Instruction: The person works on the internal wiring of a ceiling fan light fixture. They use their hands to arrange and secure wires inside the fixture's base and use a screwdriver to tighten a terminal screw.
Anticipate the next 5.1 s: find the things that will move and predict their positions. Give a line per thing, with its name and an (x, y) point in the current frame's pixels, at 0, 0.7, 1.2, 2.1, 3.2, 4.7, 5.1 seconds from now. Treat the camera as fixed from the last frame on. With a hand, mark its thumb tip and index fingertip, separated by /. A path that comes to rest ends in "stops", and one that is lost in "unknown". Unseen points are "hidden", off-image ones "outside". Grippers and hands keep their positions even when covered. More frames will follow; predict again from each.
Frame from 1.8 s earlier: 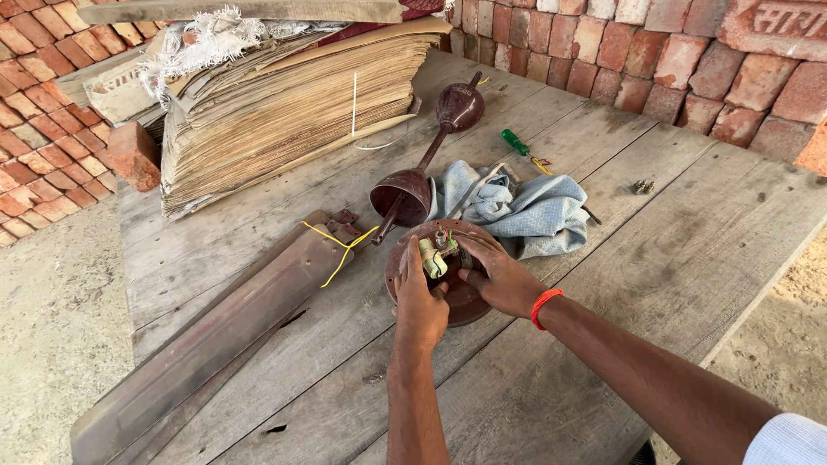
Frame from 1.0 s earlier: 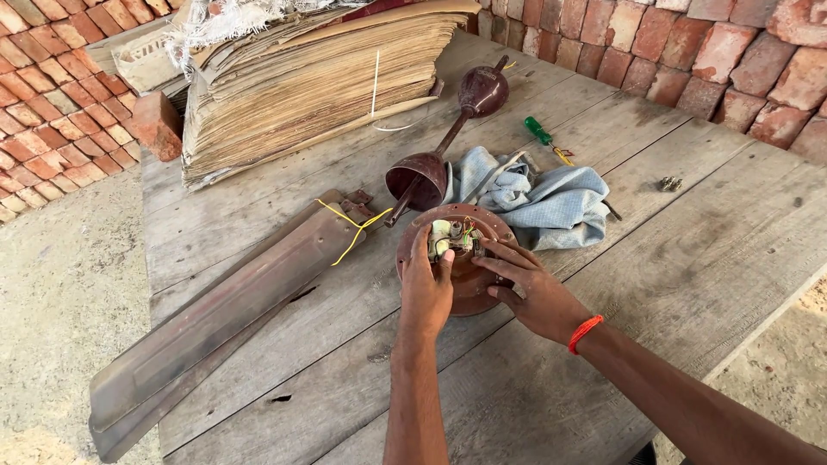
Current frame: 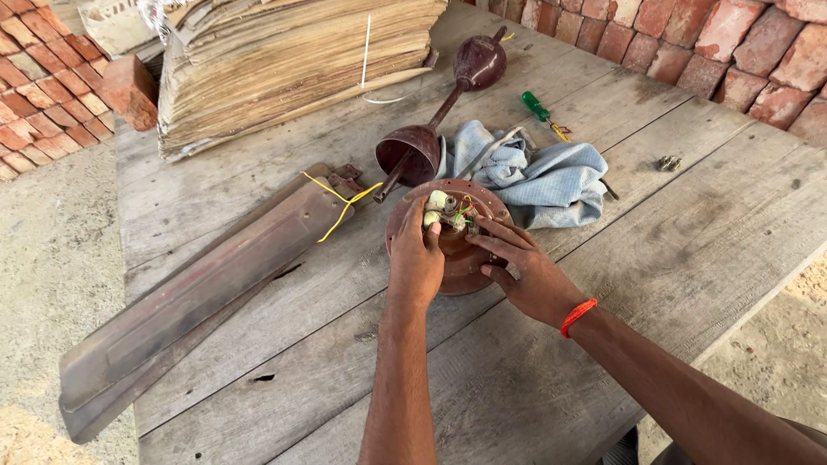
left hand: (438, 221)/(424, 196) (441, 221)/(417, 198) (443, 226)/(411, 210) (436, 227)/(408, 206) (437, 238)/(421, 216) stops
right hand: (480, 274)/(465, 239) (479, 265)/(465, 236) (475, 238)/(469, 216) (477, 236)/(481, 198) (484, 240)/(486, 200) stops

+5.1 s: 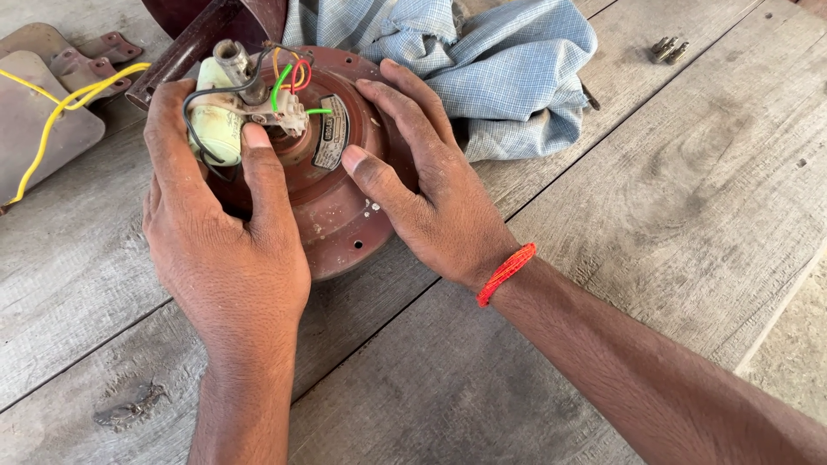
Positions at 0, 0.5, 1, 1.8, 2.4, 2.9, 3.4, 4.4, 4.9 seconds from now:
round maroon ceiling fan motor housing: (292, 155) (295, 156) (294, 157) (294, 158) (294, 160) (303, 160) (305, 155) (310, 149) (312, 152)
left hand: (257, 150)/(187, 98) (254, 157)/(188, 103) (253, 153)/(189, 104) (256, 156)/(192, 107) (257, 157)/(191, 108) (266, 147)/(193, 106) (272, 152)/(196, 125) (269, 169)/(189, 132) (281, 158)/(195, 129)
right hand: (354, 165)/(366, 89) (358, 162)/(368, 89) (362, 157)/(366, 88) (385, 143)/(366, 91) (385, 142)/(365, 92) (388, 143)/(370, 93) (463, 109)/(447, 86) (629, 91)/(643, 61) (636, 92)/(636, 61)

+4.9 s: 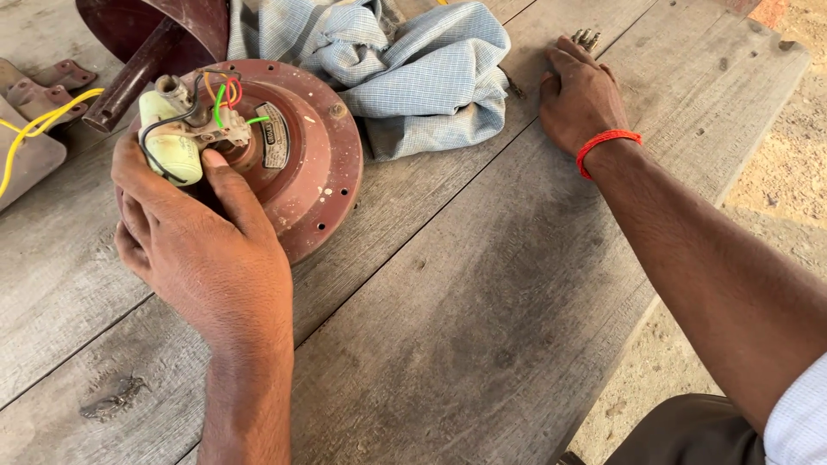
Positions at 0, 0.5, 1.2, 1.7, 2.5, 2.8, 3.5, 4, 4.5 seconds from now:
round maroon ceiling fan motor housing: (248, 155) (246, 156) (248, 158) (241, 160) (240, 170) (231, 165) stops
small metal screw: hidden hidden hidden hidden hidden (341, 196) (341, 173) (331, 176) (332, 184)
left hand: (218, 163)/(129, 143) (217, 163)/(129, 139) (217, 169)/(135, 141) (217, 167)/(128, 140) (215, 173)/(129, 140) (215, 172)/(128, 149) (222, 179)/(141, 155) stops
right hand: (554, 75)/(553, 46) (551, 78)/(546, 64) (558, 82)/(538, 73) (562, 78)/(536, 76) (353, 214)/(295, 181) (339, 203)/(313, 189) (331, 185)/(324, 167) (323, 184)/(317, 168) (329, 191)/(322, 174)

